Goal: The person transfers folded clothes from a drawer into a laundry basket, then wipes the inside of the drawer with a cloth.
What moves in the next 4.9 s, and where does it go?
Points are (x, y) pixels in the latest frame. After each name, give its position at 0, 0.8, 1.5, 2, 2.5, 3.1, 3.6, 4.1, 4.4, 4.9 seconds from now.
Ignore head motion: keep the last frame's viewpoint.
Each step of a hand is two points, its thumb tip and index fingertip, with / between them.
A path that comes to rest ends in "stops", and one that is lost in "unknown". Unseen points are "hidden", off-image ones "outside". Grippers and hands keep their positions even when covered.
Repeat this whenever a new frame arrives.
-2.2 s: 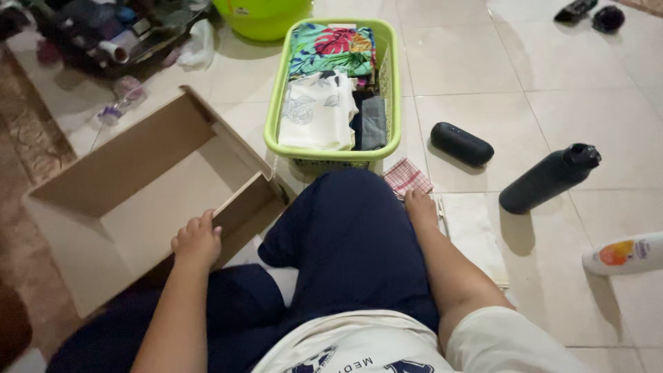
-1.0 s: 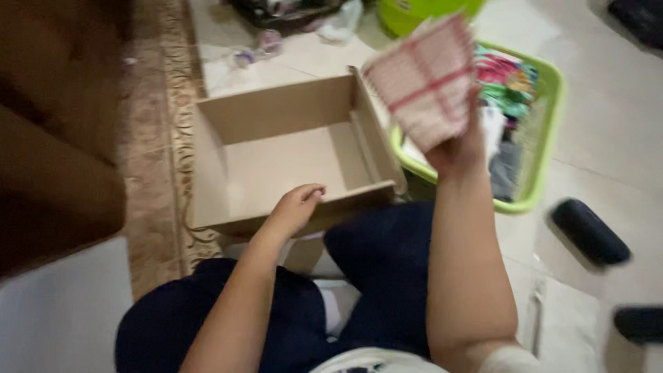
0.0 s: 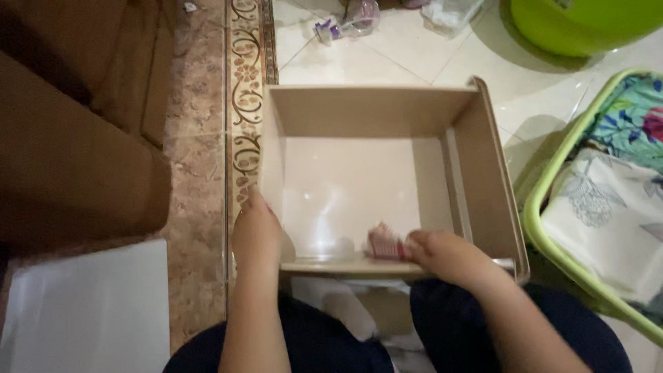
beige plastic drawer: (381, 184) (374, 192) (367, 181) (349, 191) (367, 179) (415, 182) (332, 188) (360, 180) (358, 188) (374, 174)
red and white checkered cloth: (387, 245) (322, 247) (316, 238) (358, 170) (313, 217) (349, 217) (313, 169) (305, 226) (345, 168) (306, 195)
left hand: (267, 212)/(256, 189) (289, 226)/(288, 189) (283, 220)/(282, 202) (286, 223)/(284, 206) (287, 218)/(284, 207) (327, 208)/(324, 198) (267, 223)/(263, 211) (287, 221)/(283, 209) (295, 223)/(292, 212) (301, 211)/(307, 192)
right hand: (412, 247)/(411, 240) (336, 263)/(310, 251) (321, 260)/(304, 242) (355, 186)/(349, 161) (318, 235)/(301, 216) (349, 236)/(336, 211) (318, 183)/(309, 161) (310, 247)/(292, 230) (344, 184)/(336, 161) (294, 223)/(289, 198)

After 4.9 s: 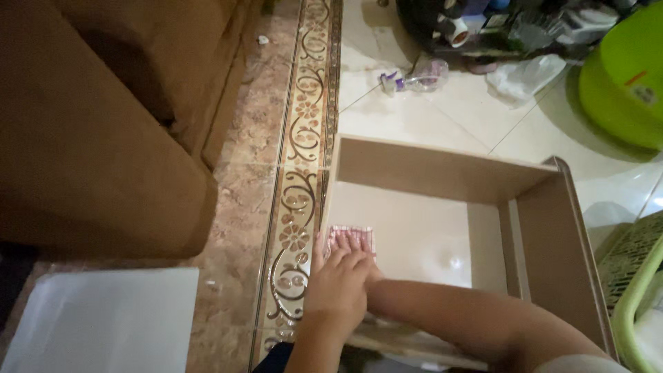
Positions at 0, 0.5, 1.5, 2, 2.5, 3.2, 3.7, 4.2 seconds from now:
beige plastic drawer: (451, 254) (450, 256) (436, 263) (445, 258) (438, 254) (439, 257) (439, 247) (439, 245)
red and white checkered cloth: (350, 243) (351, 212) (471, 312) (393, 306) (367, 314) (461, 319) (368, 312) (420, 321)
left hand: (359, 276)/(368, 255) (358, 286)/(360, 267) (354, 278)/(354, 264) (325, 266)/(333, 241) (321, 273)/(335, 252) (324, 268)/(338, 251) (336, 266)/(342, 250) (328, 266)/(340, 252)
right hand: (333, 272)/(331, 243) (337, 230)/(342, 197) (442, 313)/(440, 298) (379, 326)/(378, 318) (361, 314)/(363, 302) (447, 336)/(441, 332) (346, 306)/(341, 301) (417, 318)/(414, 314)

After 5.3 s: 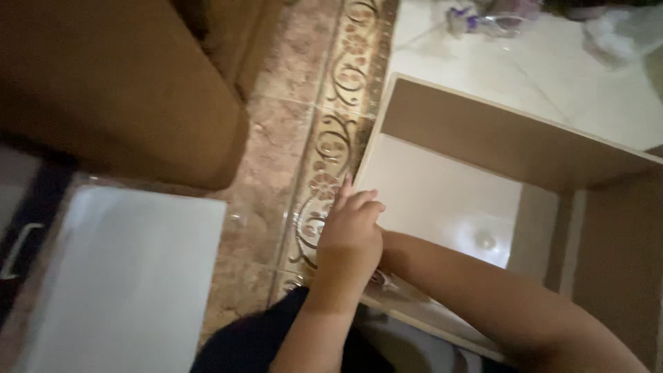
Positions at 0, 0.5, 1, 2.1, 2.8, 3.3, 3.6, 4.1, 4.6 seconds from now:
beige plastic drawer: (502, 228) (450, 210) (501, 229) (488, 222) (491, 236) (498, 236) (496, 220) (490, 169) (455, 157)
red and white checkered cloth: (379, 277) (472, 301) (428, 263) (479, 198) (569, 285) (493, 283) (442, 284) (456, 254) (495, 228)
left hand: (365, 217)/(379, 208) (333, 210)/(344, 200) (371, 211)/(377, 201) (366, 212)/(367, 190) (374, 216)/(381, 193) (359, 217)/(355, 178) (354, 200)/(343, 191) (358, 205)/(345, 189) (333, 206)/(316, 173)
right hand: (336, 257)/(332, 252) (463, 298)/(463, 296) (424, 289)/(394, 268) (447, 223)/(468, 182) (631, 308)/(602, 268) (485, 299)/(478, 275) (447, 307)/(429, 275) (450, 285)/(435, 260) (487, 238)/(490, 233)

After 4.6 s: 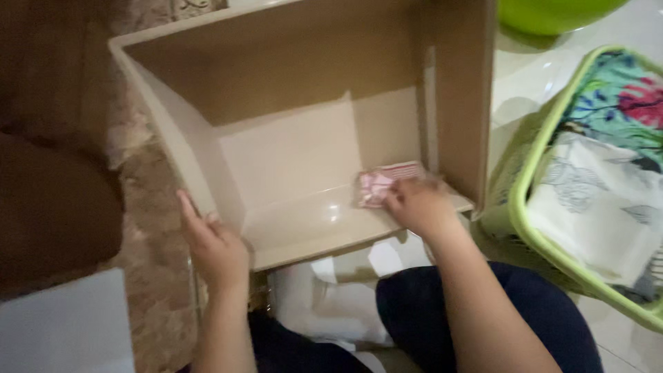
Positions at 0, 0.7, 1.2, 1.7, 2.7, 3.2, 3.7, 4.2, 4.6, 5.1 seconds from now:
beige plastic drawer: (316, 135) (373, 145) (372, 149) (368, 134) (365, 153) (384, 148) (308, 153) (383, 148) (365, 145) (322, 145)
red and white checkered cloth: (390, 185) (410, 204) (333, 232) (395, 201) (327, 238) (387, 218) (401, 198) (361, 222) (392, 217) (407, 208)
left hand: (215, 219)/(183, 195) (332, 229)/(322, 213) (303, 234)/(302, 227) (314, 217)/(314, 219) (297, 229)/(297, 219) (321, 224)/(322, 218) (266, 235)/(268, 232) (311, 223)/(311, 219) (308, 223)/(308, 218) (272, 230)/(272, 226)
right hand: (383, 197)/(391, 191) (407, 214)/(421, 212) (326, 254)/(324, 229) (376, 218)/(381, 205) (322, 258)/(323, 239) (367, 242)/(369, 221) (369, 205)/(382, 195) (354, 246)/(354, 227) (367, 235)/(373, 217) (385, 204)/(406, 204)

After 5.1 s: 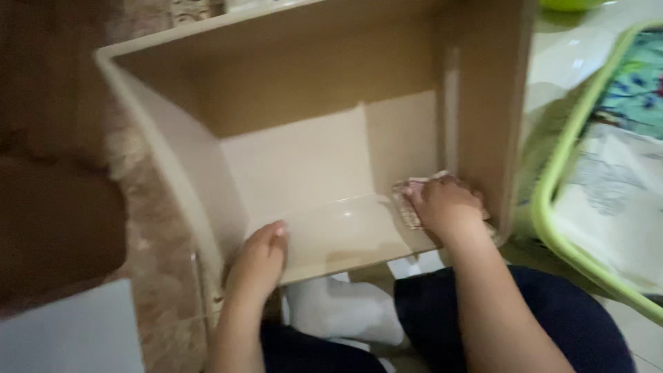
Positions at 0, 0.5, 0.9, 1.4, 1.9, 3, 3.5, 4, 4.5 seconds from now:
beige plastic drawer: (331, 135) (385, 131) (356, 136) (343, 134) (414, 132) (360, 132) (388, 143) (352, 141) (357, 137)
red and white checkered cloth: (425, 199) (378, 223) (438, 208) (398, 208) (379, 232) (411, 216) (362, 238) (388, 219) (440, 207)
left hand: (282, 227)/(283, 221) (317, 216)/(317, 211) (307, 220)/(308, 214) (287, 226)/(287, 220) (334, 213)/(336, 208) (303, 217)/(305, 214) (312, 225)/(312, 222) (296, 228)/(296, 231) (307, 224)/(308, 224)
right hand: (401, 195)/(423, 194) (360, 253)/(365, 218) (399, 215)/(412, 196) (374, 219)/(379, 202) (362, 262)/(358, 237) (411, 210)/(415, 196) (346, 260)/(346, 229) (352, 232)/(371, 204) (392, 208)/(420, 192)

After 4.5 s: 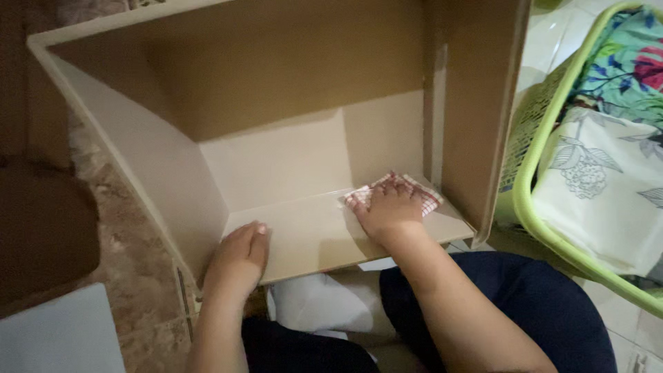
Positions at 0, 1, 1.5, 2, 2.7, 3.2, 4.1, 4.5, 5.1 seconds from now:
beige plastic drawer: (306, 133) (324, 130) (312, 130) (288, 132) (307, 127) (313, 128) (303, 132) (306, 126) (312, 125)
red and white checkered cloth: (394, 198) (328, 223) (386, 198) (373, 194) (410, 190) (330, 226) (418, 210) (409, 196) (384, 193)
left hand: (260, 228)/(262, 228) (261, 228)/(264, 225) (264, 227)/(265, 222) (237, 235)/(238, 230) (258, 229)/(258, 223) stops
right hand: (348, 203)/(374, 184) (306, 252)/(311, 221) (343, 215)/(362, 191) (336, 211)/(353, 197) (370, 206)/(378, 197) (313, 258)/(321, 230) (372, 234)/(393, 212) (392, 189)/(402, 190) (379, 202)/(384, 189)

